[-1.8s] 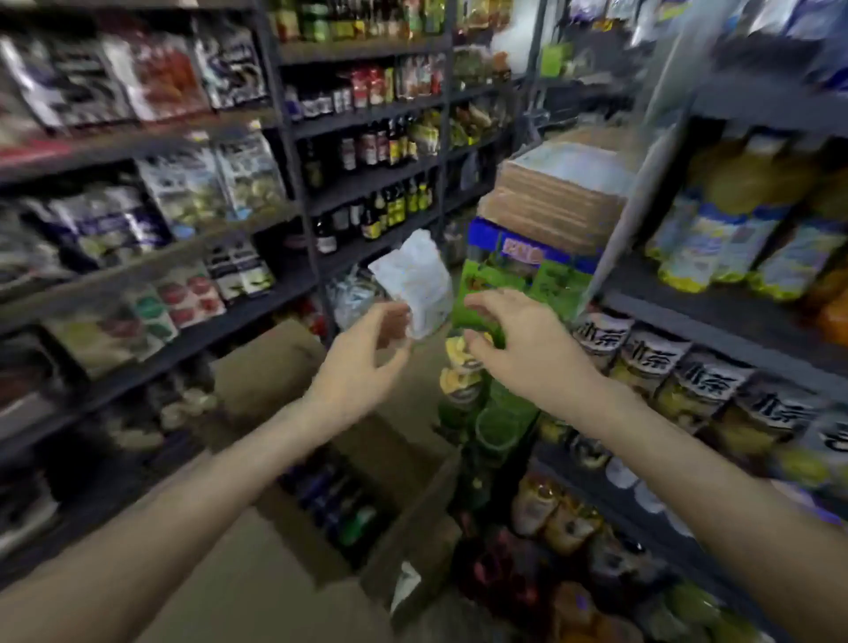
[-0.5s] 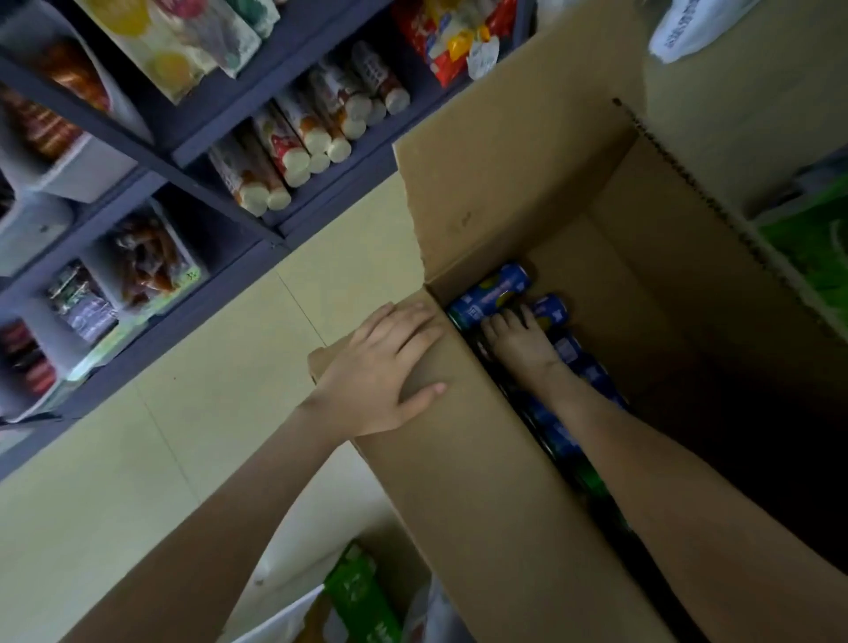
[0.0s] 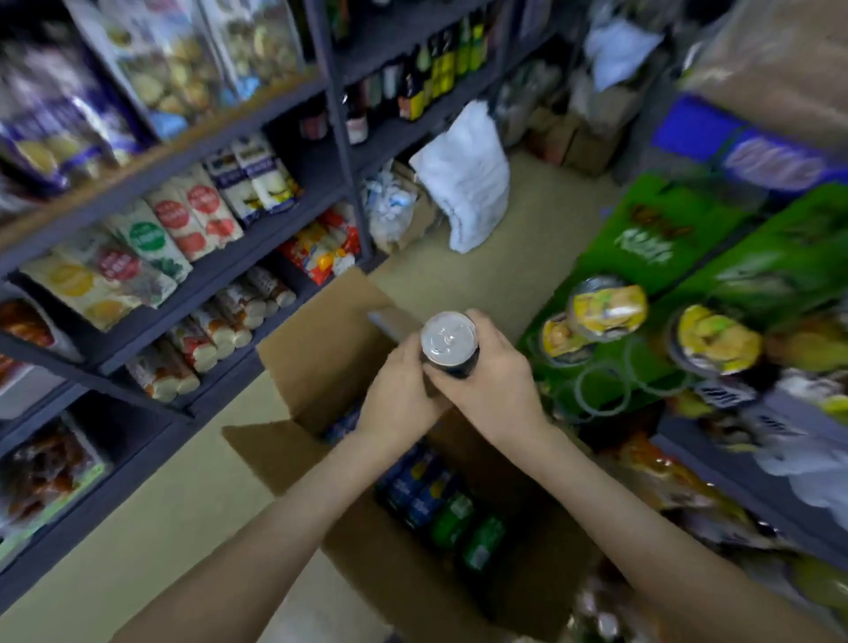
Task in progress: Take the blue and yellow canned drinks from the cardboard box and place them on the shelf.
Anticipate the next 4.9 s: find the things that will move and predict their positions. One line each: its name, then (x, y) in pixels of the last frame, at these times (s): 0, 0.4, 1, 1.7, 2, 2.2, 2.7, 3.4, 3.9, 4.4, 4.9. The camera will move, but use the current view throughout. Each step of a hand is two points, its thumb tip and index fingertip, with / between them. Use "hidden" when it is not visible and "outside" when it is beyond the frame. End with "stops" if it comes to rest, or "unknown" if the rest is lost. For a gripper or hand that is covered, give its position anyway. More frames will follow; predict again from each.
blue can with yellow fruit picture: (450, 350) outside hidden hidden hidden hidden hidden hidden hidden hidden hidden
left hand: (458, 386)/(440, 332) outside unknown
right hand: (425, 367)/(459, 312) outside unknown

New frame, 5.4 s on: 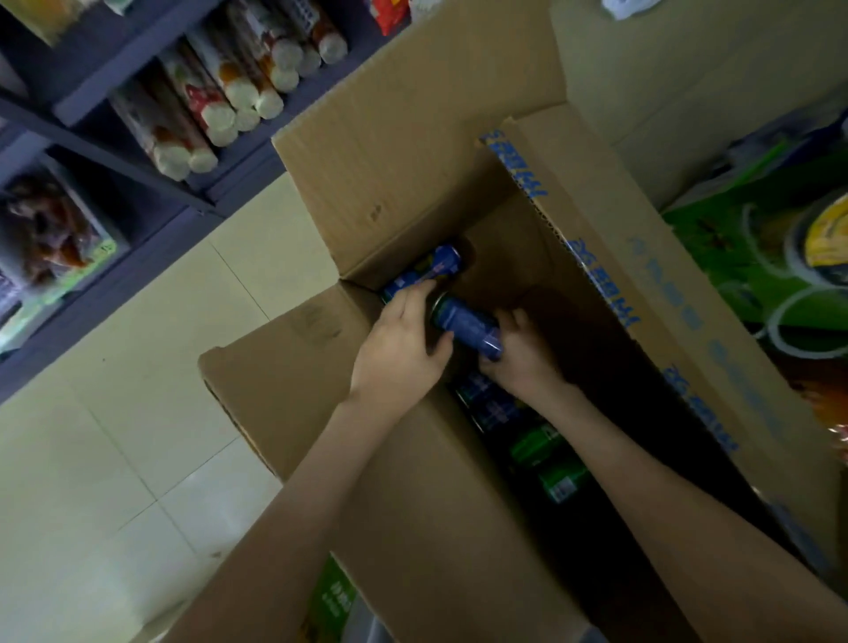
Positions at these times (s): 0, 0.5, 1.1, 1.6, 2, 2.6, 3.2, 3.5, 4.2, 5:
blue can with yellow fruit picture: (466, 325) (432, 302) (436, 306) (453, 332) hidden hidden hidden hidden hidden hidden
left hand: (449, 329)/(433, 276) (454, 306)/(442, 286) (457, 299)/(447, 289) (479, 328)/(469, 312) unknown
right hand: (480, 355)/(494, 310) (481, 332)/(469, 309) (480, 358)/(464, 323) (477, 402)/(492, 360) unknown

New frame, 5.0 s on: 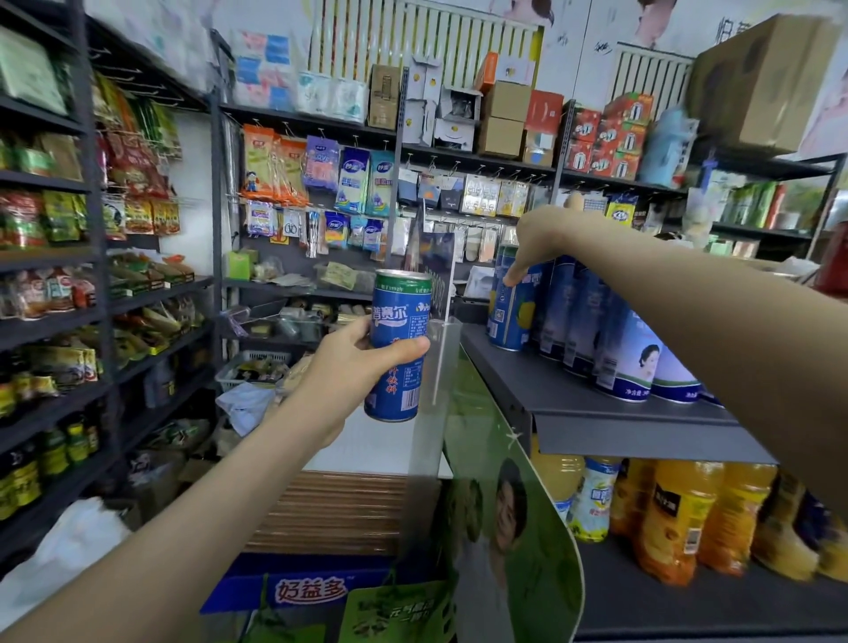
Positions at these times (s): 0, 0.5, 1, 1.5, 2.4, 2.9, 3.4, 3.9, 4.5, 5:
blue can with yellow fruit picture: (398, 345) (433, 336) (524, 313) (533, 308) stops
left hand: (424, 342)/(414, 320) (465, 329)/(449, 308) (559, 317)/(531, 296) (559, 334)/(519, 304) (523, 325)/(490, 285) outside unknown
right hand: (501, 281)/(539, 252) (477, 233)/(501, 206) (528, 275)/(507, 242) (537, 277)/(525, 236) (520, 270)/(498, 217) outside unknown

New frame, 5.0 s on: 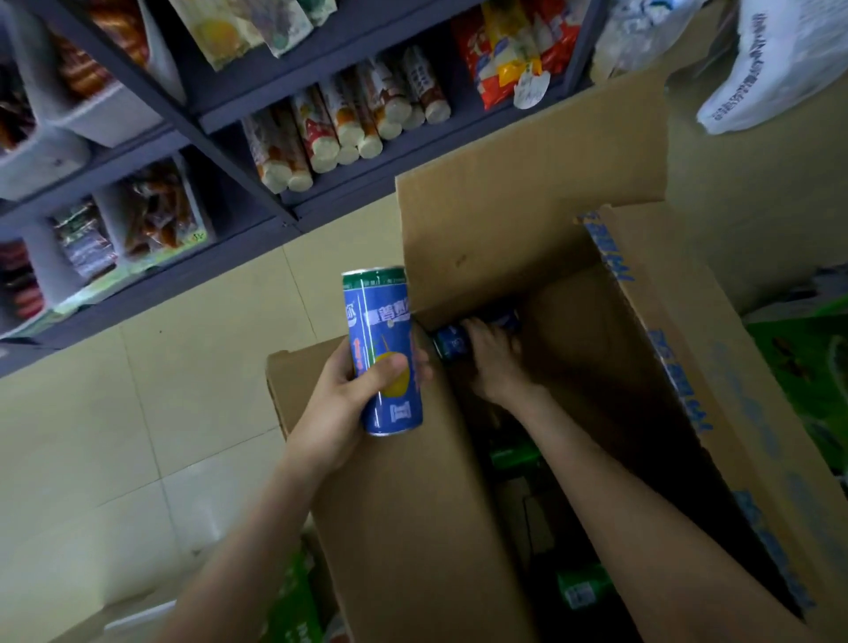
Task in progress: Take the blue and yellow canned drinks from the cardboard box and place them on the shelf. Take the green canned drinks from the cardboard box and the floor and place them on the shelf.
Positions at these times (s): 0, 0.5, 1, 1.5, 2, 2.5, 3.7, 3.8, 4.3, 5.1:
blue can with yellow fruit picture: (383, 350) (402, 357) hidden hidden hidden hidden hidden hidden hidden hidden
blue can with yellow fruit picture: (474, 334) (512, 377) hidden hidden hidden hidden hidden hidden hidden hidden
left hand: (407, 364)/(408, 344) (434, 381)/(426, 336) unknown
right hand: (472, 375)/(465, 317) (509, 402)/(523, 352) unknown

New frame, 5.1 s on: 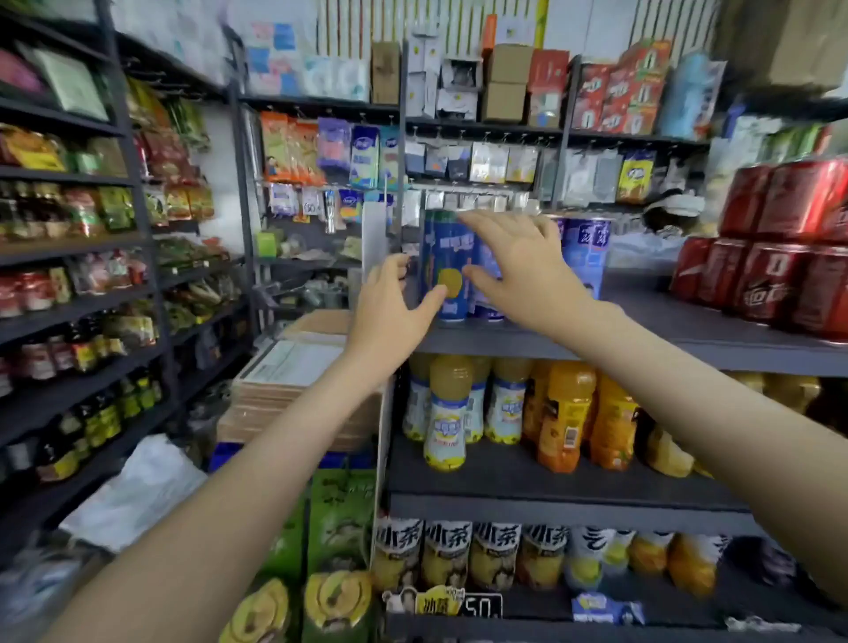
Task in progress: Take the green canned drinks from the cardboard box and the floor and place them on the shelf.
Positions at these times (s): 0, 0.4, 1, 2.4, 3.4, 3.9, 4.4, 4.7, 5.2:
green Sprite can: hidden outside outside outside outside (529, 587) (758, 398) (778, 322) (661, 284)
green Sprite can: hidden outside outside outside outside outside (840, 416) outside (760, 300)
left hand: (442, 283)/(409, 255) outside outside outside outside outside/(598, 637) (846, 450)/(795, 416) outside/(802, 328) (722, 301)/(656, 282)
right hand: (465, 263)/(460, 209) outside outside outside outside outside/(697, 603) outside/(844, 376) outside (767, 291)/(774, 254)

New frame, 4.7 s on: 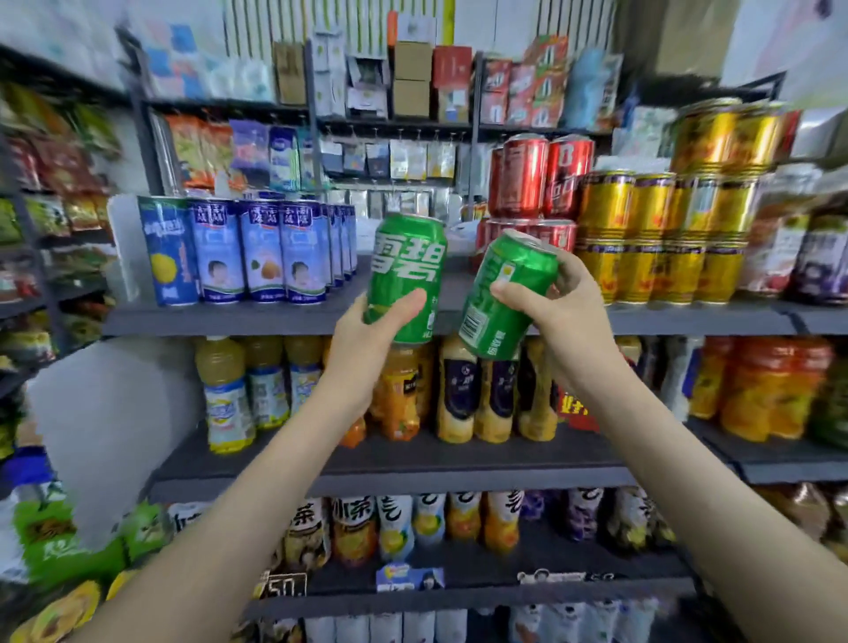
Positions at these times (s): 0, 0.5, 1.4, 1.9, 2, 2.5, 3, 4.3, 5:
green Sprite can: (405, 278) (372, 253) (397, 255) (394, 257) (390, 256) (372, 250) (372, 245) stops
green Sprite can: (507, 294) (457, 263) (456, 256) (461, 252) (461, 252) (461, 252) (461, 252) (422, 255) (404, 252)
left hand: (428, 296)/(410, 282) (407, 266)/(367, 253) (424, 268)/(395, 251) (344, 267)/(322, 202) (340, 267)/(317, 197) (340, 273)/(320, 201) (337, 274)/(322, 207) stops
right hand: (492, 290)/(523, 252) (439, 254)/(467, 220) (434, 248)/(464, 220) (384, 285)/(381, 204) (385, 287)/(386, 206) (369, 278)/(372, 210) (377, 270)/(374, 206) (399, 270)/(432, 211) (384, 267)/(414, 214)

